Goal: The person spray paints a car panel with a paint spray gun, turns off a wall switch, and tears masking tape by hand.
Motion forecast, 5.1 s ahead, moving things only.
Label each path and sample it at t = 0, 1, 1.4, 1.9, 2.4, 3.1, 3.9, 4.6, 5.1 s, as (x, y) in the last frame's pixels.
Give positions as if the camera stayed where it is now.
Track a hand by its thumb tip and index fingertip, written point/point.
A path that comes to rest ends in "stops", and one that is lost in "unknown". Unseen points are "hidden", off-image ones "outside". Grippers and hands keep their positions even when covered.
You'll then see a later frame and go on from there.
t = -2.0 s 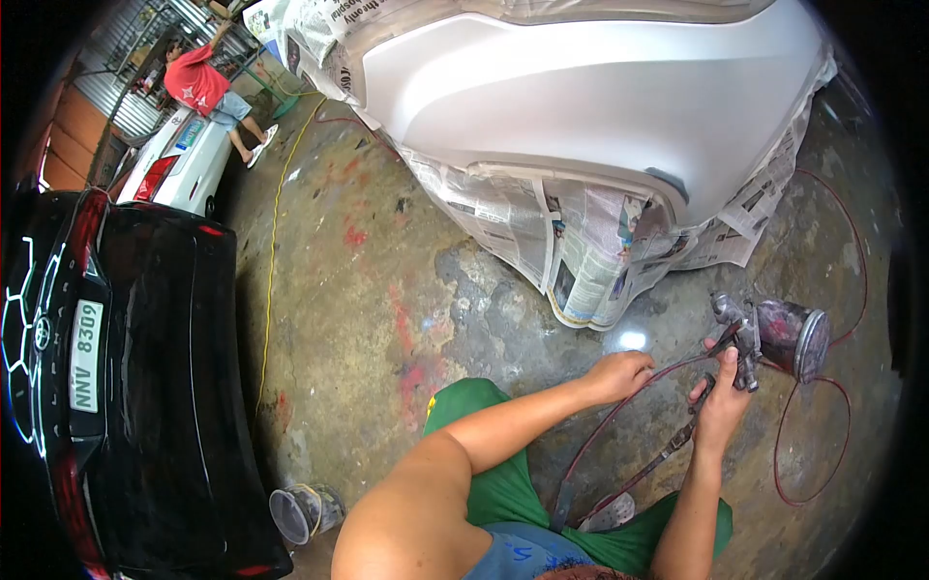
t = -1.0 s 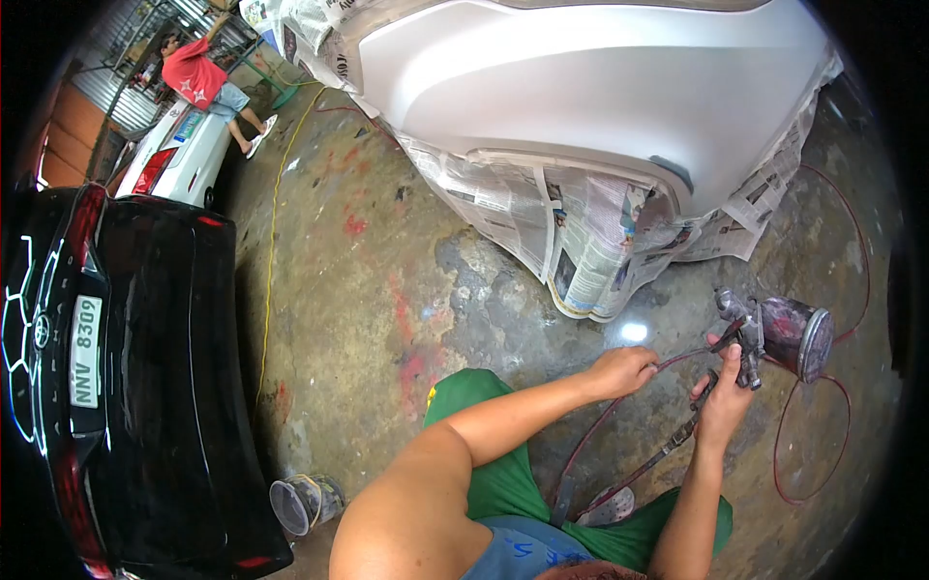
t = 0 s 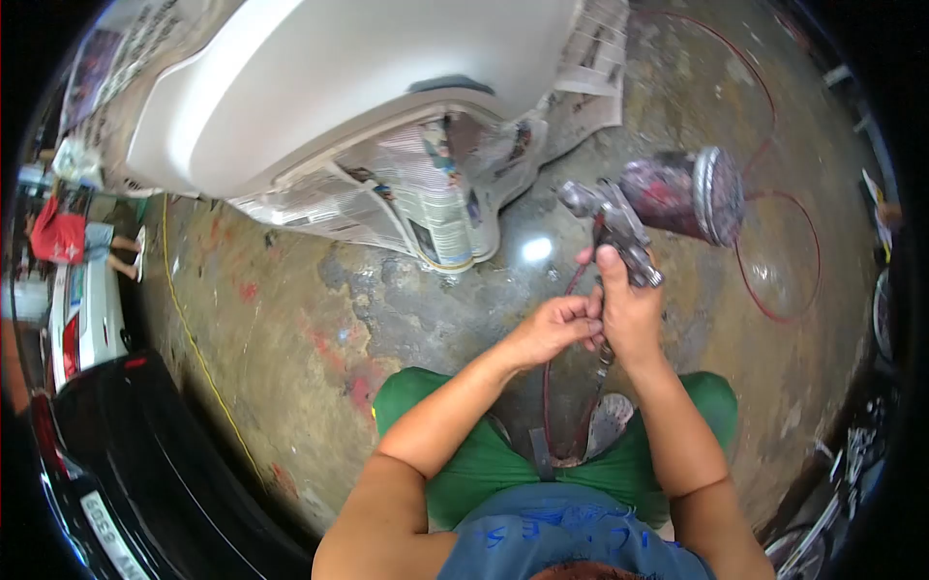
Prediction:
paint spray gun with metal cup: (653, 206) (634, 171) (640, 173) (634, 163) (629, 167) (587, 173) (573, 183) (597, 174) (629, 160)
red air hose: (547, 391) (571, 388) (570, 384) (568, 381) (539, 387) (512, 394) (512, 397) (521, 386) (534, 381)
left hand: (598, 322)/(600, 327) (569, 287)/(571, 287) (574, 287)/(584, 284) (569, 284)/(573, 281) (561, 287)/(556, 287) (535, 298)/(535, 291) (524, 287)/(542, 273) (531, 286)/(547, 269) (542, 285)/(550, 281)
right hand: (601, 247)/(598, 245) (568, 216)/(572, 205) (580, 209)/(585, 207) (573, 203)/(577, 202) (555, 214)/(565, 201) (499, 245)/(523, 209) (487, 254)/(513, 214) (534, 216)/(547, 208) (579, 188)/(566, 196)

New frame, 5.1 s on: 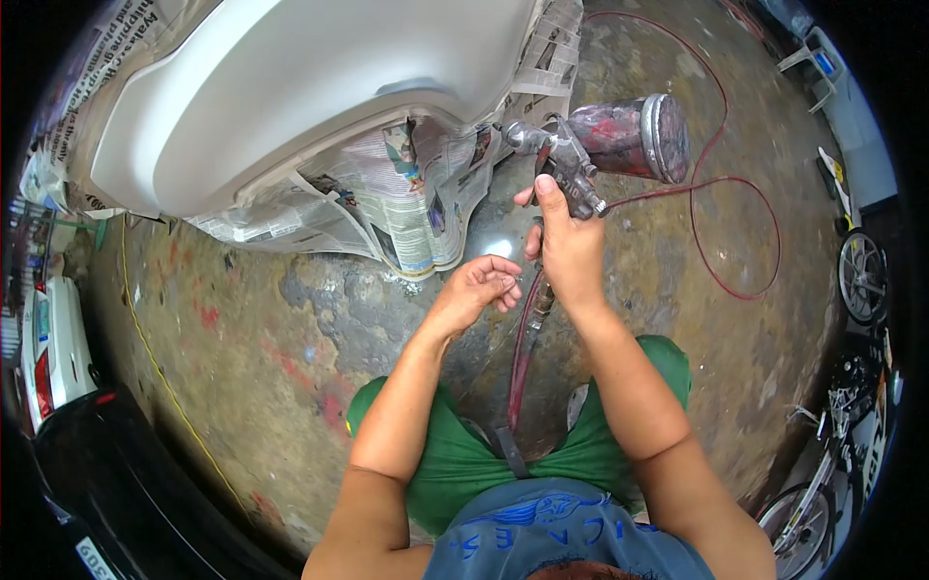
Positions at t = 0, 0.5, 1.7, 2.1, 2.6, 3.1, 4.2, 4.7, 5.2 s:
paint spray gun with metal cup: (592, 148) (601, 131) (532, 152) (543, 156) (545, 168) (587, 170) (608, 141) (601, 132) (596, 146)
red air hose: (518, 370) (524, 367) (491, 383) (487, 383) (506, 391) (526, 389) (547, 375) (548, 377) (540, 376)
right hand: (546, 177)/(532, 187) (546, 172)/(531, 184) (454, 247)/(478, 207) (463, 240)/(491, 202) (469, 249)/(492, 211) (518, 230)/(527, 213) (565, 170)/(547, 190) (543, 200)/(530, 209) (540, 192)/(542, 190)

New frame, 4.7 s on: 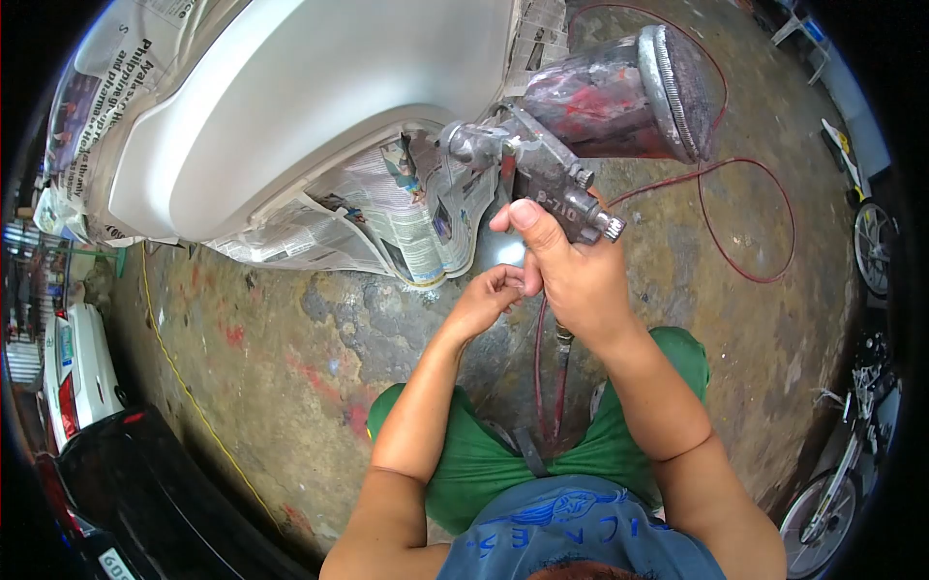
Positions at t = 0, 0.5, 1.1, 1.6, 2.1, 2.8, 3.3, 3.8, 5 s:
paint spray gun with metal cup: (569, 128) (574, 141) (574, 145) (518, 161) (579, 143) (835, 104) hidden (622, 197) hidden
red air hose: (539, 370) (538, 371) (538, 377) (527, 397) (541, 383) (806, 279) hidden (442, 524) hidden
left hand: (524, 287)/(529, 279) (523, 291)/(528, 278) (524, 292)/(529, 279) (517, 288)/(524, 270) (528, 285)/(528, 283) (530, 548)/(529, 531) outside outside unknown
right hand: (518, 201)/(511, 211) (523, 192)/(529, 191) (525, 179)/(535, 187) (450, 250)/(470, 214) (511, 216)/(522, 196) (847, 182)/(813, 127) unknown

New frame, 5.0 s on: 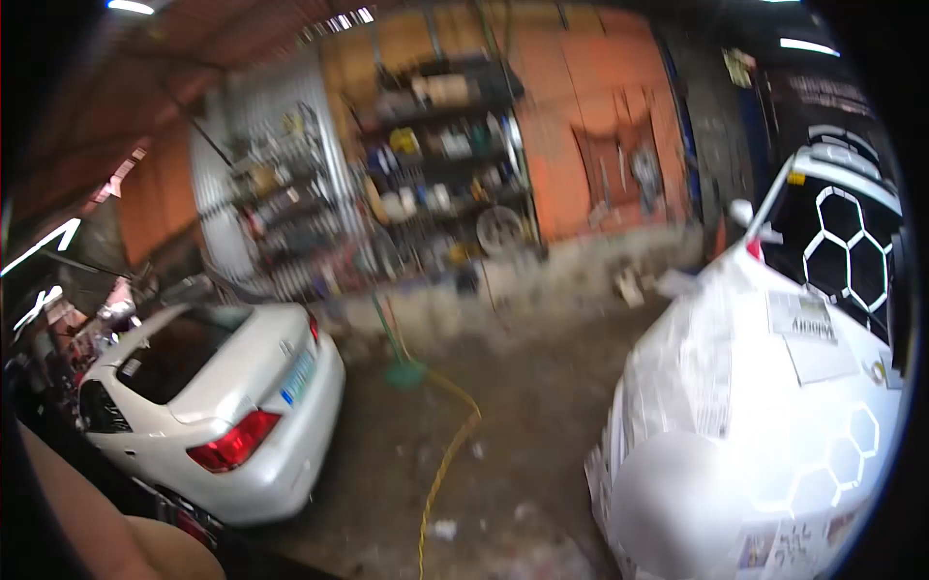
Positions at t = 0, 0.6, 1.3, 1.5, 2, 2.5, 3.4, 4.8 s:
paint spray gun with metal cup: hidden hidden (503, 561) (471, 534) (459, 463) (458, 394) (578, 338) (632, 323)
red air hose: hidden (530, 470) (530, 537) (522, 523) (528, 484) (532, 445) (586, 355) (644, 318)

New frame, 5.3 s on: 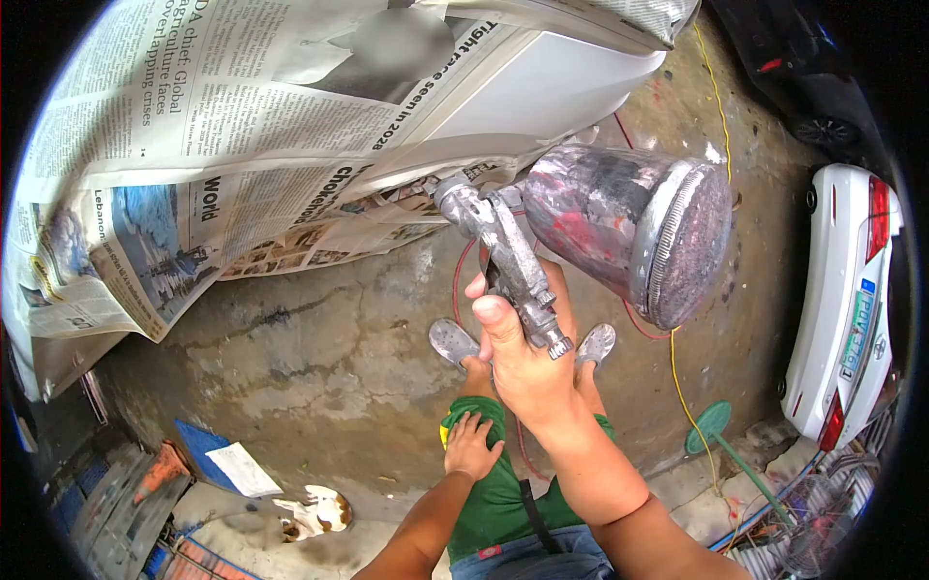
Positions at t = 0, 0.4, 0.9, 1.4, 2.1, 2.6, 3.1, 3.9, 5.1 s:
paint spray gun with metal cup: (566, 235) (581, 241) (584, 241) (582, 243) (632, 295) (714, 270) (643, 199) (634, 200) (641, 207)
red air hose: (462, 268) (462, 272) (467, 270) (469, 270) (545, 331) (604, 311) (596, 251) (590, 263) (593, 262)
right hand: (466, 304)/(492, 259) (482, 303)/(500, 265) (485, 307)/(501, 264) (484, 315)/(499, 269) (557, 348)/(564, 292) (685, 295)/(678, 268) (623, 233)/(620, 214) (604, 235)/(609, 207) (611, 245)/(613, 215)

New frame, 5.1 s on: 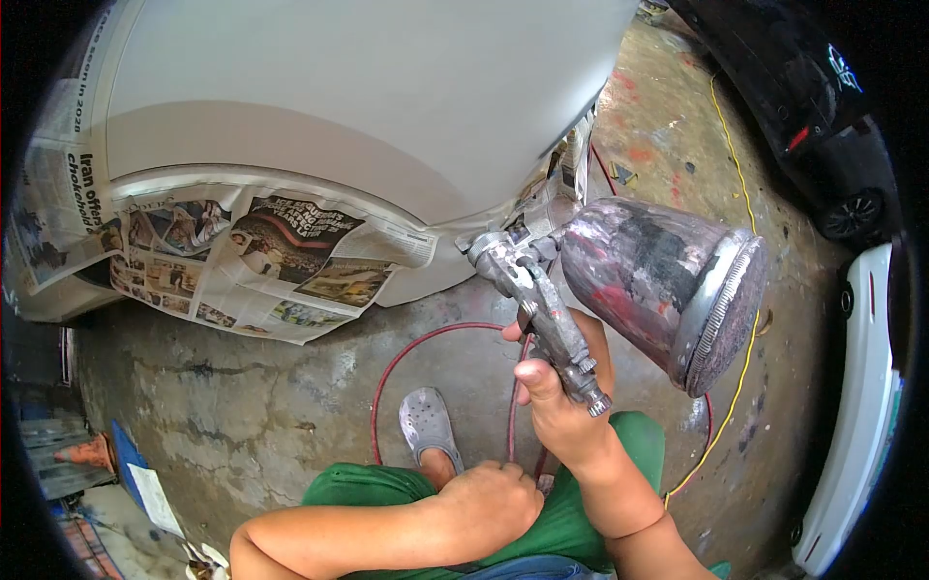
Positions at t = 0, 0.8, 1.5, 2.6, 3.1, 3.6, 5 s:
paint spray gun with metal cup: (595, 287) (696, 260) (840, 121) hidden hidden hidden (835, 138)
red air hose: (512, 406) (615, 402) (785, 420) (767, 361) (768, 372) (777, 409) (725, 363)
left hand: (515, 512)/(515, 503) (630, 535)/(642, 522) (766, 539)/(782, 523) outside/(794, 552) outside/(795, 551) outside/(797, 558) outside/(786, 557)
right hand: (504, 372)/(533, 310) (671, 298)/(646, 292) (858, 187)/(786, 170) (835, 102)/(767, 89) (840, 97)/(787, 107) unknown

